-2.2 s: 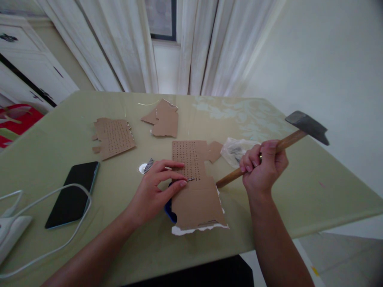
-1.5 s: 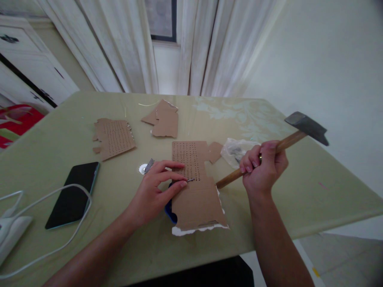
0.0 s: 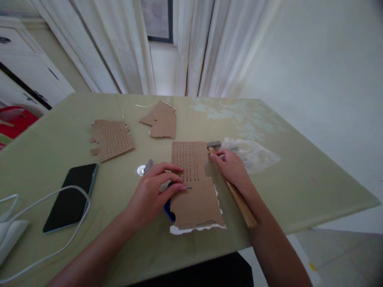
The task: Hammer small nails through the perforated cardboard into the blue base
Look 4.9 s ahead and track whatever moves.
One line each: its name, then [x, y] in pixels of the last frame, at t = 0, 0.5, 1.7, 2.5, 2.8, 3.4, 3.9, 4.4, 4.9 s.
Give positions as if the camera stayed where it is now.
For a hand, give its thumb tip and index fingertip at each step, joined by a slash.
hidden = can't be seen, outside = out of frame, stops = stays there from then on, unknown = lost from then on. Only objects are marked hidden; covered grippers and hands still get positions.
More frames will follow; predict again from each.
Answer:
small steel nail: [188, 187] [188, 187] [186, 192] [184, 192] [174, 175] [164, 168] [178, 179] stops
left hand: [184, 182]/[182, 186] [183, 182]/[179, 187] [181, 184]/[178, 190] [178, 183]/[176, 191] [171, 172]/[172, 179] [164, 163]/[163, 164] [175, 176]/[175, 177] [174, 176]/[176, 178] [176, 177]/[177, 180]
right hand: [212, 155]/[214, 157] [213, 156]/[215, 160] [213, 158]/[217, 160] [208, 150]/[209, 163] [195, 164]/[192, 161] [196, 166]/[192, 160] [195, 168]/[192, 161] stops

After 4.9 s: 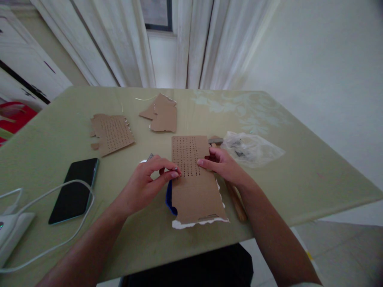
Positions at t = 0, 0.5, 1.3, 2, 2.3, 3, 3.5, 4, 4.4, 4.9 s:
hammer with wooden handle: [227, 180] [227, 180] [227, 180] [227, 180] [227, 180] [227, 180] [227, 180] [231, 183] [276, 205] hidden
right hand: [197, 163]/[194, 155] [197, 163]/[194, 155] [197, 164]/[194, 156] [198, 163]/[194, 156] [197, 164]/[193, 156] [197, 164]/[194, 156] [203, 150]/[208, 159] [216, 158]/[218, 160] [242, 147]/[231, 148] [216, 200]/[225, 211]

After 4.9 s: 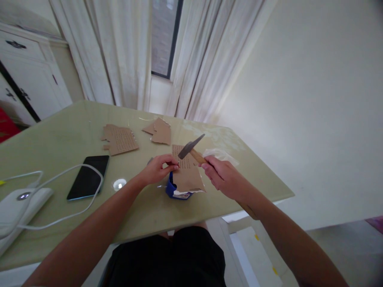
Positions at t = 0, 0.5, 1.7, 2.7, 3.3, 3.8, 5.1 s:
hammer with wooden handle: [214, 172] [213, 171] [202, 178] [219, 146] [224, 147] stops
small steel nail: hidden hidden hidden hidden hidden [154, 149] [167, 155]
left hand: [178, 166]/[177, 169] [178, 167]/[176, 170] [181, 176]/[178, 168] [156, 156]/[154, 154] [168, 154]/[170, 157] [157, 149]/[156, 149] [169, 155]/[168, 152]
right hand: [201, 164]/[205, 172] [198, 164]/[202, 171] [192, 173]/[195, 179] [216, 141]/[215, 146] [224, 143]/[221, 150] [226, 143]/[223, 149] [227, 143]/[224, 150]

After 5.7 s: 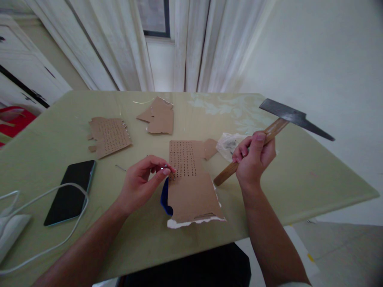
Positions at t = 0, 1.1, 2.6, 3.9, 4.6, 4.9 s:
hammer with wooden handle: [259, 143] [259, 144] [257, 145] [231, 182] [225, 184] [218, 188]
small steel nail: [171, 171] [176, 173] [178, 175] stops
left hand: [170, 170]/[168, 170] [173, 174]/[173, 173] [175, 175]/[178, 176] [178, 175]/[182, 175] [187, 191]/[182, 172] [185, 188]/[180, 174]
right hand: [261, 131]/[254, 143] [262, 131]/[253, 143] [258, 132]/[250, 143] [203, 175]/[216, 186] [200, 178]/[208, 186] [197, 182]/[205, 188]

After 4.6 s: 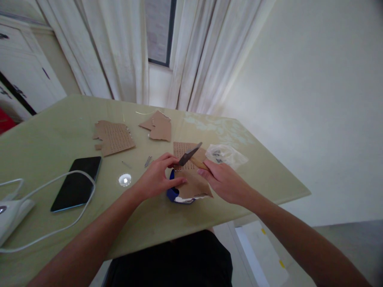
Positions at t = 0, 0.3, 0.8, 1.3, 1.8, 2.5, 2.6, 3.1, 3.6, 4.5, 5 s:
hammer with wooden handle: [214, 173] [209, 177] [224, 153] [227, 145] [236, 144] [233, 145] stops
small steel nail: [126, 163] [126, 163] [126, 163] [126, 163] hidden hidden hidden [179, 163] [183, 166] stops
left hand: [187, 179]/[183, 167] [185, 178]/[182, 168] [184, 178]/[181, 156] [182, 181]/[183, 156] [140, 155]/[133, 158] [137, 161]/[135, 165] [136, 160]/[136, 163] [175, 163]/[175, 164] [178, 169]/[178, 166] stops
right hand: [198, 169]/[203, 176] [195, 173]/[199, 179] [216, 141]/[220, 153] [227, 138]/[223, 147] [237, 139]/[230, 147] [233, 141]/[227, 149] stops

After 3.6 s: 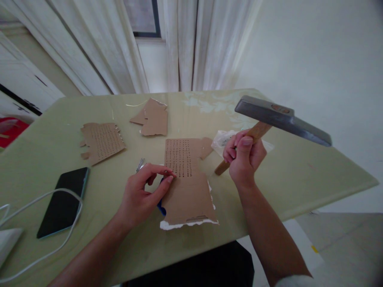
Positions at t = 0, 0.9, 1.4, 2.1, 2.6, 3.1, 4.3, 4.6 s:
hammer with wooden handle: [247, 140] [248, 141] [248, 141] [248, 141] [247, 141] [243, 145] [227, 173] [221, 174]
left hand: [169, 177]/[170, 173] [168, 177]/[172, 176] [168, 176]/[171, 175] [170, 176]/[174, 177] [172, 179]/[175, 178] [175, 178]/[177, 178] stops
right hand: [246, 135]/[237, 144] [246, 136]/[235, 145] [245, 136]/[235, 146] [244, 136]/[235, 147] [244, 137]/[235, 147] [243, 137]/[233, 146] [198, 170]/[215, 183] [196, 172]/[212, 185]

